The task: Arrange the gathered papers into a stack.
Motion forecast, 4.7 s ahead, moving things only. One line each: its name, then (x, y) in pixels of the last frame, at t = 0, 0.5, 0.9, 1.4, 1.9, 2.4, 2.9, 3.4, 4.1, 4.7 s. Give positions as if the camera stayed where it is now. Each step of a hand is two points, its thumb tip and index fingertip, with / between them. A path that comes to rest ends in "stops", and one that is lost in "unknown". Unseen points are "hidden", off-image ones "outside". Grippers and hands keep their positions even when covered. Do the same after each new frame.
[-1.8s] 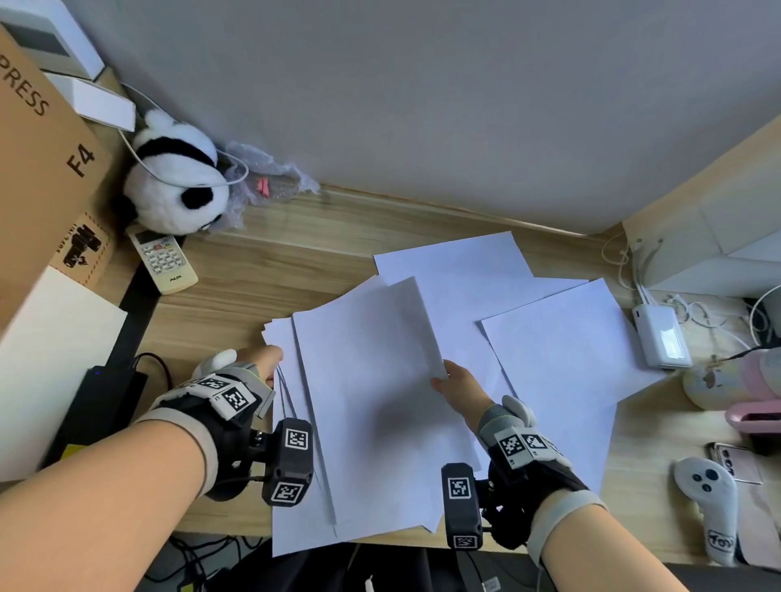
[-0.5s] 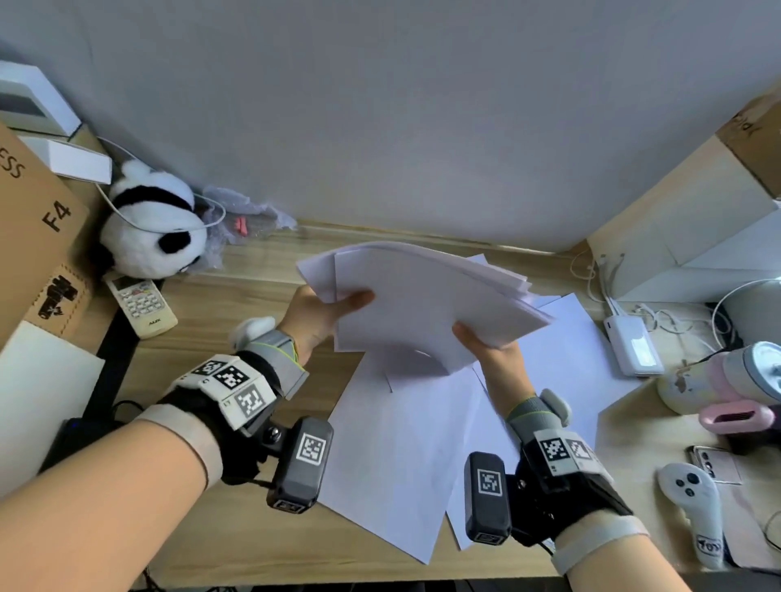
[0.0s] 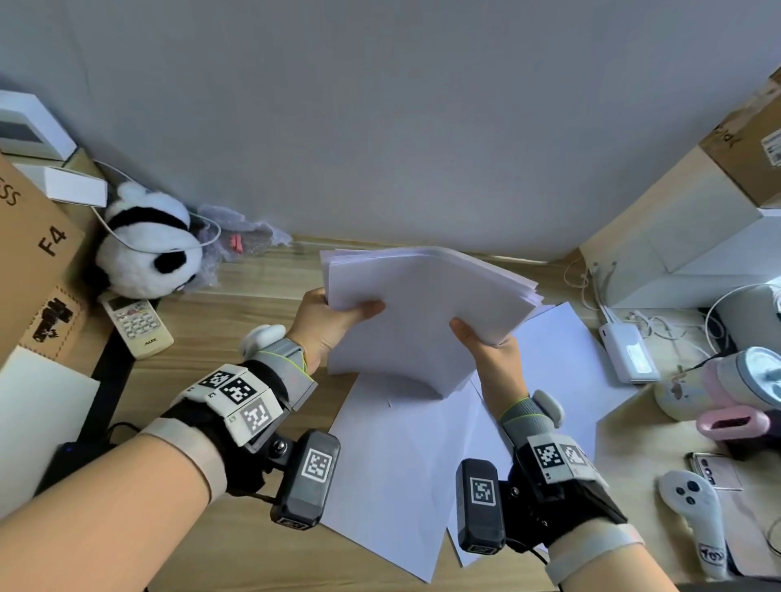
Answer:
stack of white papers: (421, 315) (419, 318) (429, 308) (447, 320) (524, 407) (527, 418) (507, 377) (467, 336) (450, 348) (462, 296)
white paper sheet: (559, 366) (559, 366) (559, 366) (559, 366) (559, 366) (553, 350) (446, 322) hidden hidden hidden
white paper sheet: (430, 314) (430, 314) (430, 314) (430, 314) (430, 314) (430, 314) (430, 314) (425, 297) (412, 327) (398, 265)
left hand: (383, 304)/(373, 292) (381, 327)/(371, 309) (379, 321)/(373, 312) (399, 327)/(399, 319) (438, 346)/(447, 342) (470, 355)/(469, 350) (370, 313)/(383, 313) (361, 295)/(363, 289) (384, 348)/(387, 342) (381, 353)/(379, 344)
right hand: (453, 323)/(459, 313) (444, 340)/(449, 327) (451, 340)/(452, 333) (489, 353)/(480, 340) (564, 447)/(559, 436) (565, 456)/(560, 440) (538, 412)/(535, 401) (483, 370)/(485, 365) (469, 388)/(472, 377) (478, 346)/(474, 334)

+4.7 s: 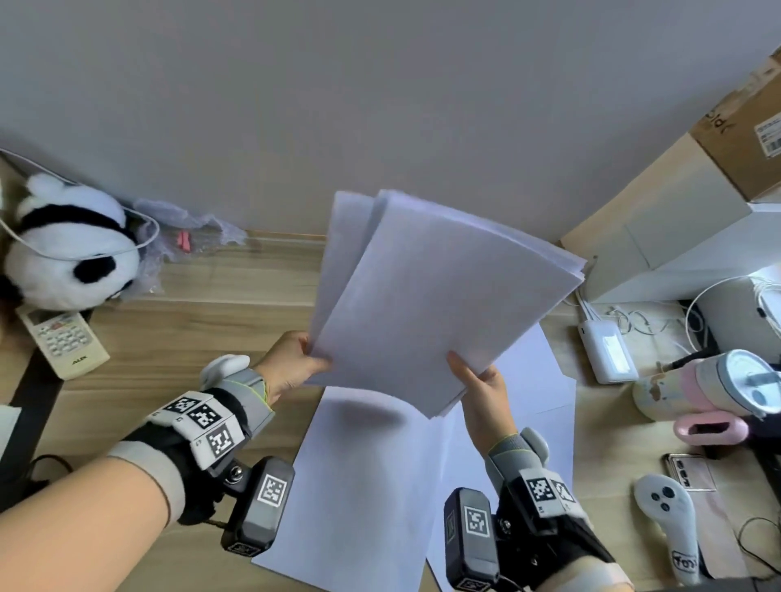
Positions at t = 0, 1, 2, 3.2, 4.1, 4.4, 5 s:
stack of white papers: (430, 303) (407, 387) (382, 396) (385, 348) (384, 341) (390, 330) (332, 406)
left hand: (340, 369)/(339, 358) (323, 350)/(331, 356) (337, 408)/(320, 393) (329, 365)/(324, 353) (327, 374)/(326, 354) (330, 356)/(326, 364) (290, 414)/(251, 414)
right hand: (447, 358)/(443, 345) (448, 401)/(447, 402) (423, 419)/(432, 394) (420, 362)/(425, 355) (414, 373)/(420, 360) (417, 365)/(413, 362) (480, 446)/(497, 429)

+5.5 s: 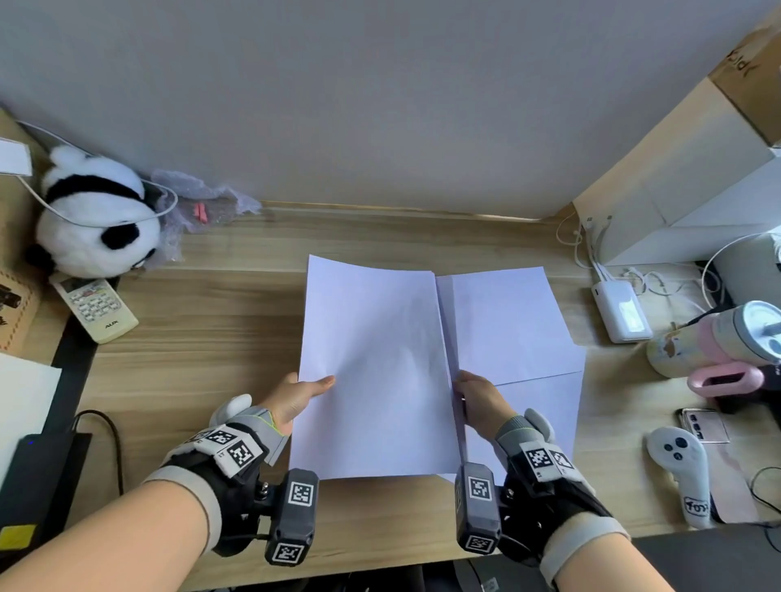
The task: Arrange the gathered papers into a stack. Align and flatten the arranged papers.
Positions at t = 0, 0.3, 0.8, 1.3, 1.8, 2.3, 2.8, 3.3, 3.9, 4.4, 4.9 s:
stack of white papers: (372, 370) (374, 383) (379, 374) (372, 383) (361, 383) (356, 386) (358, 387) (367, 369) (385, 377) stops
white paper sheet: (503, 327) (503, 327) (503, 327) (495, 332) (520, 301) (526, 233) (361, 371) hidden hidden hidden hidden
white paper sheet: (537, 415) (537, 415) (537, 415) (537, 415) (537, 415) (537, 415) (537, 415) (537, 415) (559, 400) (582, 308) (389, 402)
left hand: (335, 378)/(301, 377) (340, 382)/(316, 378) (346, 358)/(326, 351) (328, 372)/(325, 367) (318, 372)/(310, 371) (292, 354)/(291, 367) (299, 331)/(310, 353) (308, 377)/(310, 359) (332, 384)/(332, 366) (322, 359)/(333, 367) (310, 348)/(321, 369)
right hand: (452, 387)/(434, 384) (423, 387)/(420, 390) (433, 373)/(422, 356) (501, 385)/(505, 387) (510, 359)/(497, 358) (525, 310)/(529, 290) (424, 401)/(414, 391) (519, 405)/(523, 397) (549, 415)/(545, 418) (554, 337)/(557, 334) (438, 399)/(433, 390)

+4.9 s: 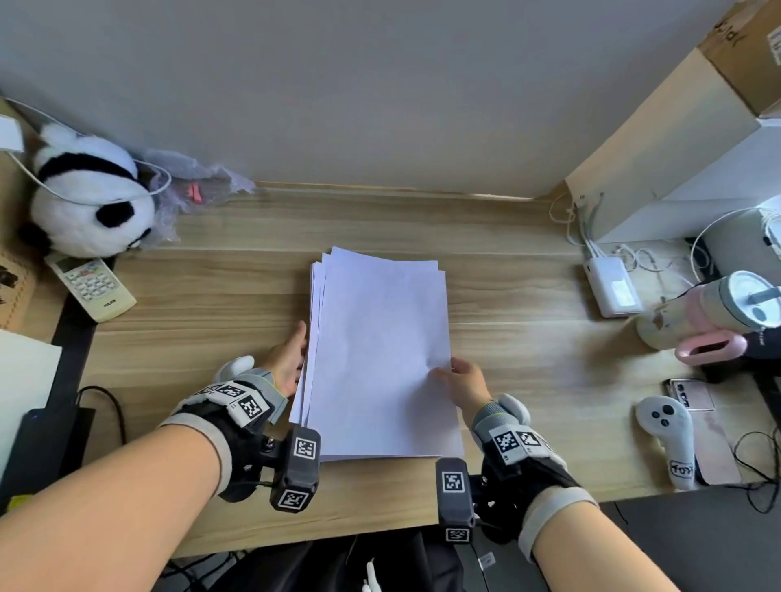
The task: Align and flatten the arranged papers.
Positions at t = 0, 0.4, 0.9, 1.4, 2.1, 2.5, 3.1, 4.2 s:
stack of white papers: (378, 356) (374, 358) (397, 252) (407, 259) (407, 266) (401, 267) (405, 269) (388, 295)
left hand: (308, 323)/(319, 345) (347, 360)/(313, 357) (351, 299)/(348, 288) (358, 291)/(346, 285) (362, 273)/(349, 264) (369, 272)/(353, 263) (344, 180)/(353, 229) (334, 306)/(338, 299)
right hand: (434, 372)/(429, 364) (431, 356)/(436, 350) (442, 280)/(438, 280) (440, 283)/(440, 285) (479, 234)/(473, 244) (468, 237)/(463, 241) (501, 205)/(477, 251) (438, 304)/(429, 299)

